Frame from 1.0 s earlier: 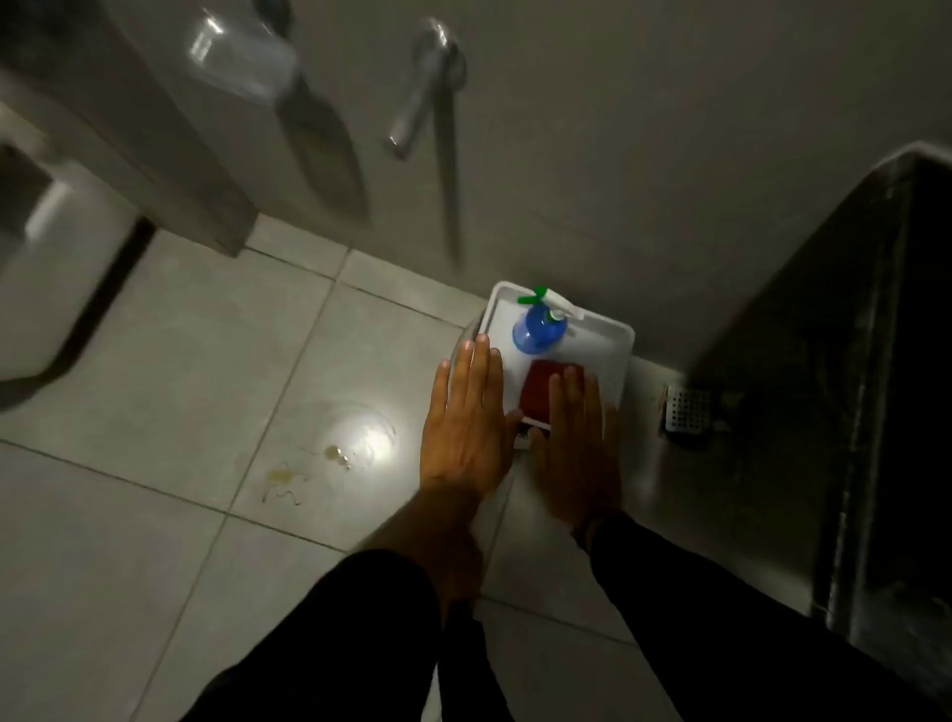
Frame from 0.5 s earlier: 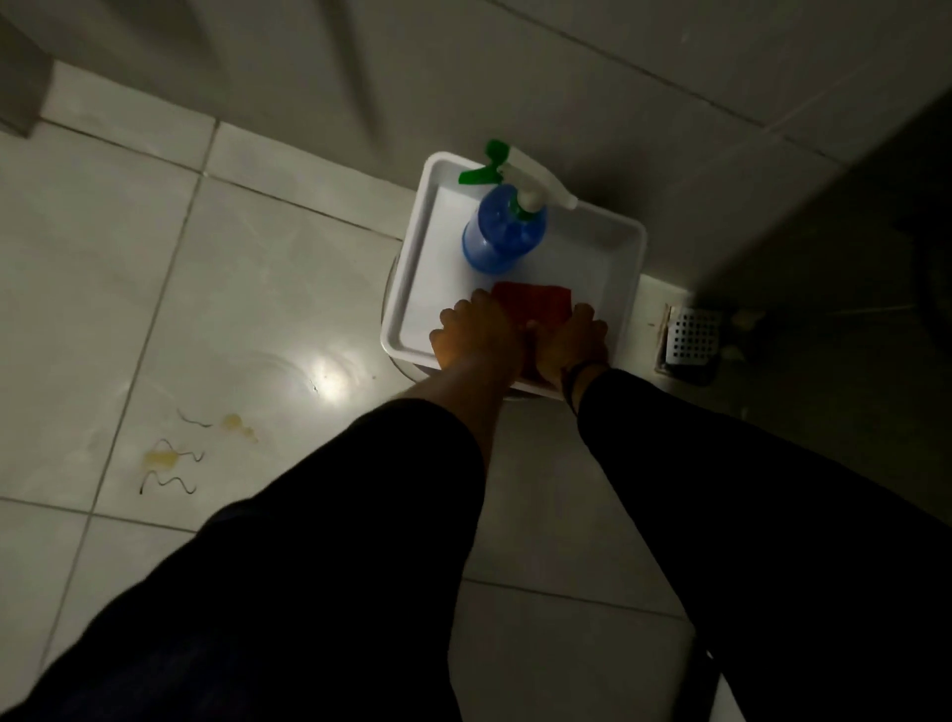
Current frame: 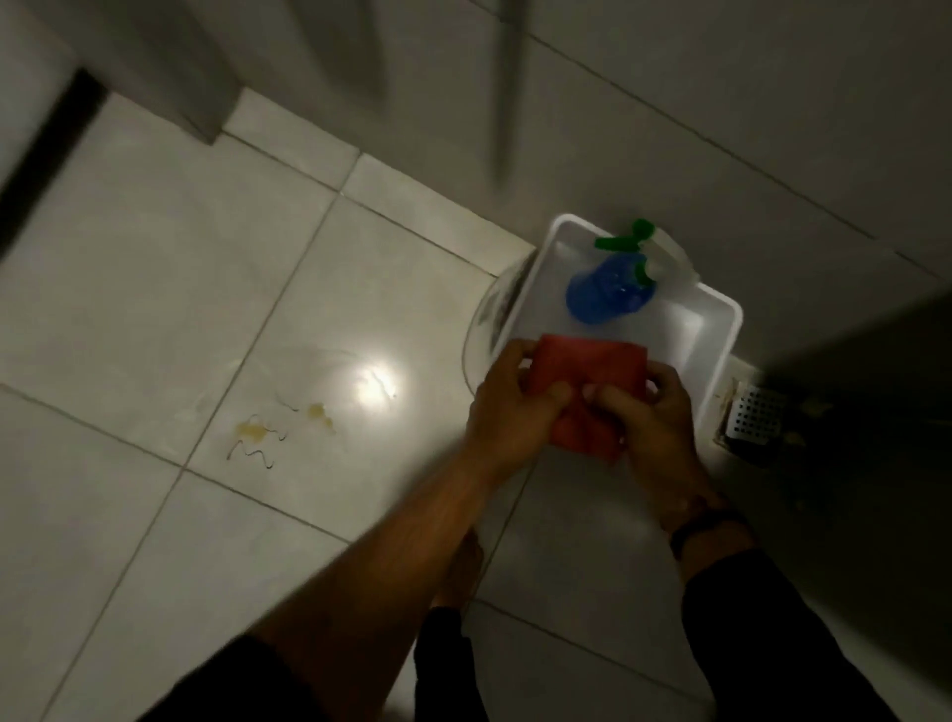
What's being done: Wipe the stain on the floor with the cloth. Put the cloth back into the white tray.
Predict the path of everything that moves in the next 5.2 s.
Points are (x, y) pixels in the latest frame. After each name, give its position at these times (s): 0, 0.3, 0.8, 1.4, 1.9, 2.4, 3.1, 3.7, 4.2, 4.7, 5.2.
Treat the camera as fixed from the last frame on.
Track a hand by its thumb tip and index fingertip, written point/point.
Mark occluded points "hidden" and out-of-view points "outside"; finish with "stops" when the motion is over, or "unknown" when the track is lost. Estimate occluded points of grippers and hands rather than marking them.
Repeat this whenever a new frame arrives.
red cloth: (586, 390) (372, 496) (201, 398) (248, 480) (249, 498) (312, 418) (243, 472) (260, 370) (319, 414) (347, 482) (360, 538)
left hand: (569, 391)/(557, 360) (340, 493)/(356, 452) (192, 510)/(157, 501) (197, 506)/(156, 493) (195, 511)/(156, 496) (196, 511)/(156, 495) (195, 510)/(156, 495) (196, 512)/(158, 495) (197, 510)/(160, 492) (197, 512)/(162, 493) (347, 504)/(354, 518)
right hand: (585, 388)/(618, 360) (339, 494)/(338, 445) (207, 404)/(209, 368) (261, 508)/(235, 476) (263, 512)/(240, 486) (305, 431)/(302, 394) (260, 503)/(243, 472) (260, 384)/(260, 348) (315, 428)/(319, 394) (342, 497)/(335, 472) (365, 507)/(376, 498)

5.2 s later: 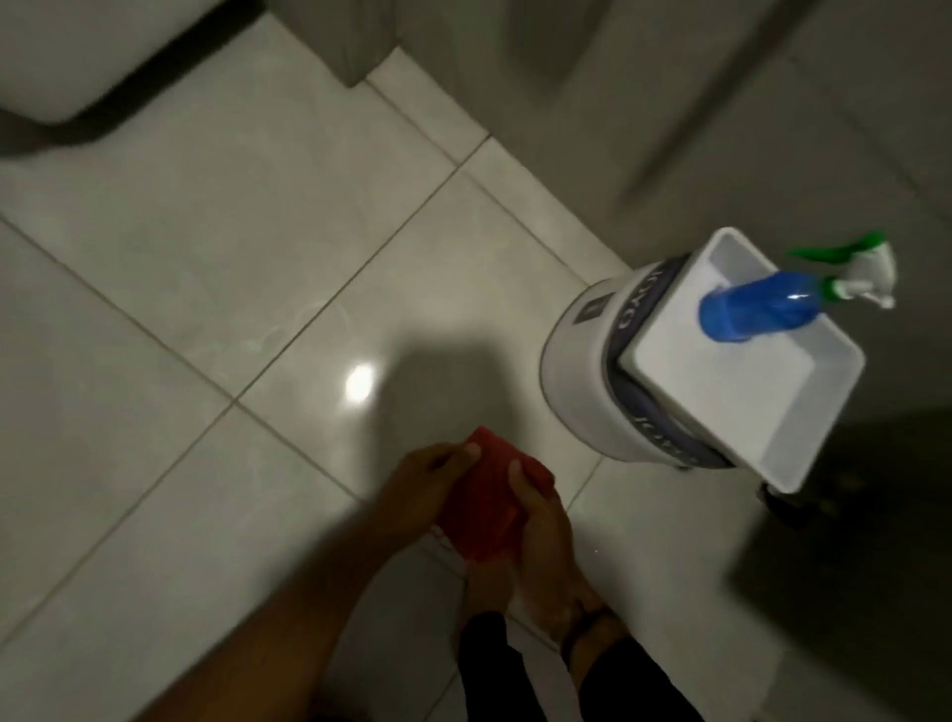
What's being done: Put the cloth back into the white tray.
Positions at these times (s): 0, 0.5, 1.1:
red cloth: (491, 496) (748, 391) (712, 378)
left hand: (472, 459)/(483, 474) (742, 354)/(725, 342) (707, 373)/(700, 322)
right hand: (499, 464)/(489, 463) (767, 393)/(759, 372) (722, 373)/(752, 380)

